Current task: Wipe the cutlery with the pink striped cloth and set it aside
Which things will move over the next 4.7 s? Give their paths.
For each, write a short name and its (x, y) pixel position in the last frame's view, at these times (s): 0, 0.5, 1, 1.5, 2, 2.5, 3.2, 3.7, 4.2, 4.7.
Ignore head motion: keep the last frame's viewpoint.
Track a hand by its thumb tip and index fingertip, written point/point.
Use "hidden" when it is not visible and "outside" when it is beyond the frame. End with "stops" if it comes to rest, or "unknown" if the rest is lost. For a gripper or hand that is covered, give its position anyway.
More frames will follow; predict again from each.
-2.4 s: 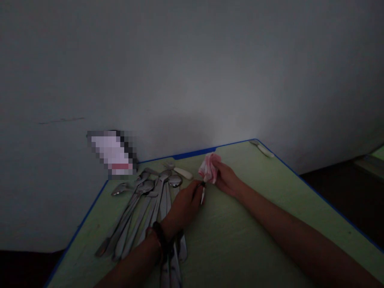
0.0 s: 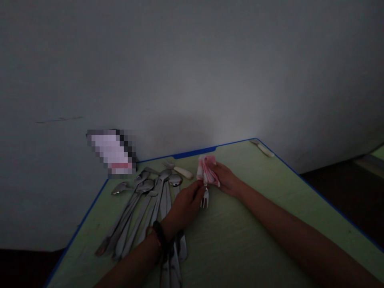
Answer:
pink striped cloth: (208, 170) (208, 171) (208, 171) (210, 170) (209, 171) (210, 170) (211, 172) (213, 168) (215, 166) (207, 167)
small white-handled fork: (206, 186) (208, 188) (207, 187) (208, 190) (207, 193) (208, 188) (195, 181) (195, 176) (199, 178) (204, 176)
left hand: (205, 188)/(207, 193) (207, 191)/(208, 195) (206, 189)/(208, 193) (208, 193)/(208, 196) (205, 196)/(208, 192) (202, 201)/(214, 199) (202, 184)/(202, 179) (194, 178)/(202, 175) (199, 179)/(198, 185) (204, 184)/(205, 192)
right hand: (208, 161)/(203, 167) (210, 160)/(203, 167) (208, 162)/(203, 168) (209, 159)/(203, 167) (208, 162)/(203, 167) (210, 158)/(203, 165) (208, 161)/(204, 168) (214, 155)/(210, 162) (219, 153)/(212, 159) (210, 161)/(204, 165)

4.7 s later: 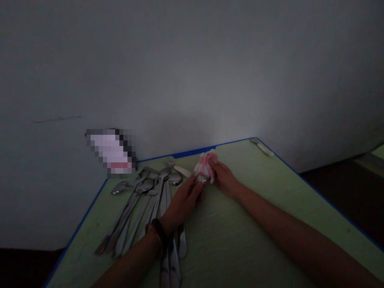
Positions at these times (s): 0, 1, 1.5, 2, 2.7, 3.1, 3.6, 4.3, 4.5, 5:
pink striped cloth: (206, 166) (205, 172) (207, 165) (207, 167) (214, 161) (204, 166) (203, 181) stops
small white-handled fork: (203, 175) (205, 161) (205, 177) (205, 179) (198, 174) (196, 173) (208, 156) (247, 152) (248, 153) (254, 146)
left hand: (204, 183)/(205, 191) (203, 182)/(205, 192) (205, 185)/(205, 198) (208, 189)/(208, 199) (191, 180)/(195, 194) (192, 180)/(193, 194) (181, 179)/(192, 195) (203, 186)/(205, 201) (205, 188)/(206, 205) (207, 190)/(207, 206)
right hand: (209, 160)/(204, 164) (203, 171)/(200, 171) (208, 162)/(205, 163) (210, 159)/(207, 163) (217, 156)/(219, 152) (205, 171)/(204, 155) (206, 168)/(203, 166) (252, 158)/(252, 152) (253, 158)/(253, 154) (257, 151)/(255, 147)

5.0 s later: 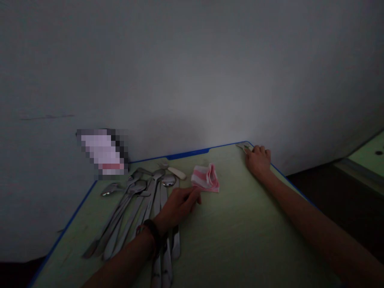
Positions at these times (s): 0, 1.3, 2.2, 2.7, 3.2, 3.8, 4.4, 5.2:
pink striped cloth: (206, 178) (199, 180) (211, 166) (201, 167) (202, 163) (199, 163) (196, 168) (201, 165)
small white-handled fork: (172, 170) (172, 170) (181, 159) (188, 169) stops
left hand: (200, 190)/(199, 206) (170, 182)/(173, 179) (184, 173)/(181, 166) (192, 182)/(191, 179) (194, 182)/(192, 190) (189, 179)/(189, 183) (192, 178)/(193, 180) (190, 180)/(191, 178)
right hand: (248, 154)/(246, 150) (206, 173)/(205, 169) (217, 163)/(215, 161) (213, 169)/(207, 161) (208, 164)/(205, 159) (209, 170)/(202, 158) (202, 174)/(198, 164) (205, 160)/(202, 159)

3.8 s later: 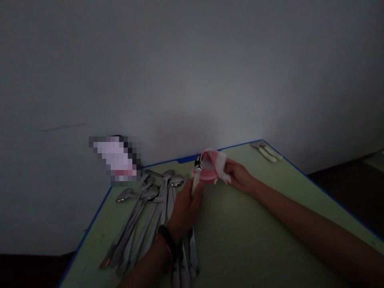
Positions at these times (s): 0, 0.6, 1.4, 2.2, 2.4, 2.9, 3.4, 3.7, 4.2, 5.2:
pink striped cloth: (212, 166) (210, 172) (214, 169) (206, 179) (203, 178) (211, 174) (212, 168) (215, 170) (210, 173) (215, 169)
small white-handled fork: (197, 174) (200, 175) (200, 174) (186, 169) (185, 168) (205, 178) (204, 178) (204, 179) (204, 187) (214, 181)
left hand: (202, 185)/(203, 189) (205, 184)/(207, 185) (204, 186)/(204, 183) (192, 181)/(193, 189) (192, 180)/(193, 187) (206, 189)/(207, 184) (205, 188)/(207, 191) (205, 188)/(207, 191) (208, 192)/(208, 192) (211, 199)/(219, 189)
right hand: (224, 173)/(214, 160) (215, 178)/(210, 167) (218, 163)/(215, 162) (217, 175)/(207, 175) (213, 179)/(204, 175) (216, 173)/(214, 165) (223, 161)/(216, 161) (222, 163)/(216, 165) (216, 175)/(213, 168) (219, 161)/(216, 162)

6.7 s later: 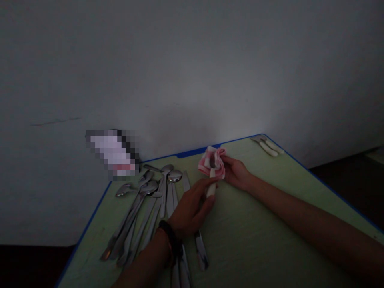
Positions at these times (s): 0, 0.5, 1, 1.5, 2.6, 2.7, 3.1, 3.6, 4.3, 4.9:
pink striped cloth: (212, 163) (217, 163) (214, 167) (218, 165) (217, 170) (217, 170) (215, 172) (214, 173) (215, 167) (214, 163)
left hand: (214, 198)/(219, 180) (217, 201)/(220, 179) (217, 200)/(221, 178) (215, 198)/(218, 180) (207, 189)/(207, 171) (207, 188)/(206, 169) (210, 189)/(210, 172) (215, 199)/(216, 180) (214, 196)/(213, 176) (212, 198)/(213, 181)
right hand: (219, 157)/(216, 155) (226, 152)/(220, 154) (221, 162)/(217, 161) (223, 153)/(217, 155) (222, 155)/(215, 160) (222, 156)/(215, 160) (219, 157)/(214, 161) (216, 158)/(214, 165) (225, 157)/(218, 158) (222, 157)/(217, 158)

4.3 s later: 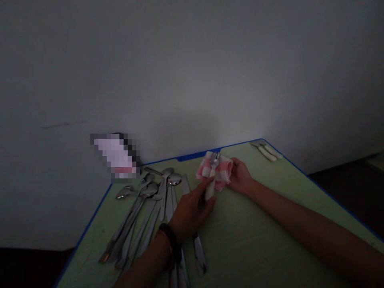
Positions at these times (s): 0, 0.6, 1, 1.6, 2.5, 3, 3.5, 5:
pink striped cloth: (215, 170) (213, 166) (209, 171) (209, 175) (211, 171) (211, 170) (210, 171) (205, 179)
small white-handled fork: (212, 174) (211, 175) (211, 184) (213, 187) (216, 180) (212, 177) (206, 177) (188, 167)
left hand: (213, 200)/(213, 180) (211, 201)/(212, 185) (214, 204)/(217, 192) (217, 207)/(222, 202) (216, 202)/(214, 186) (213, 196)/(212, 200) (204, 190)/(207, 181) (187, 177)/(189, 171)
right hand: (224, 161)/(218, 162) (222, 161)/(216, 162) (216, 164)/(208, 164) (213, 174)/(210, 167) (215, 162)/(211, 163) (215, 165)/(211, 164) (222, 157)/(214, 163) (212, 184)/(209, 178)

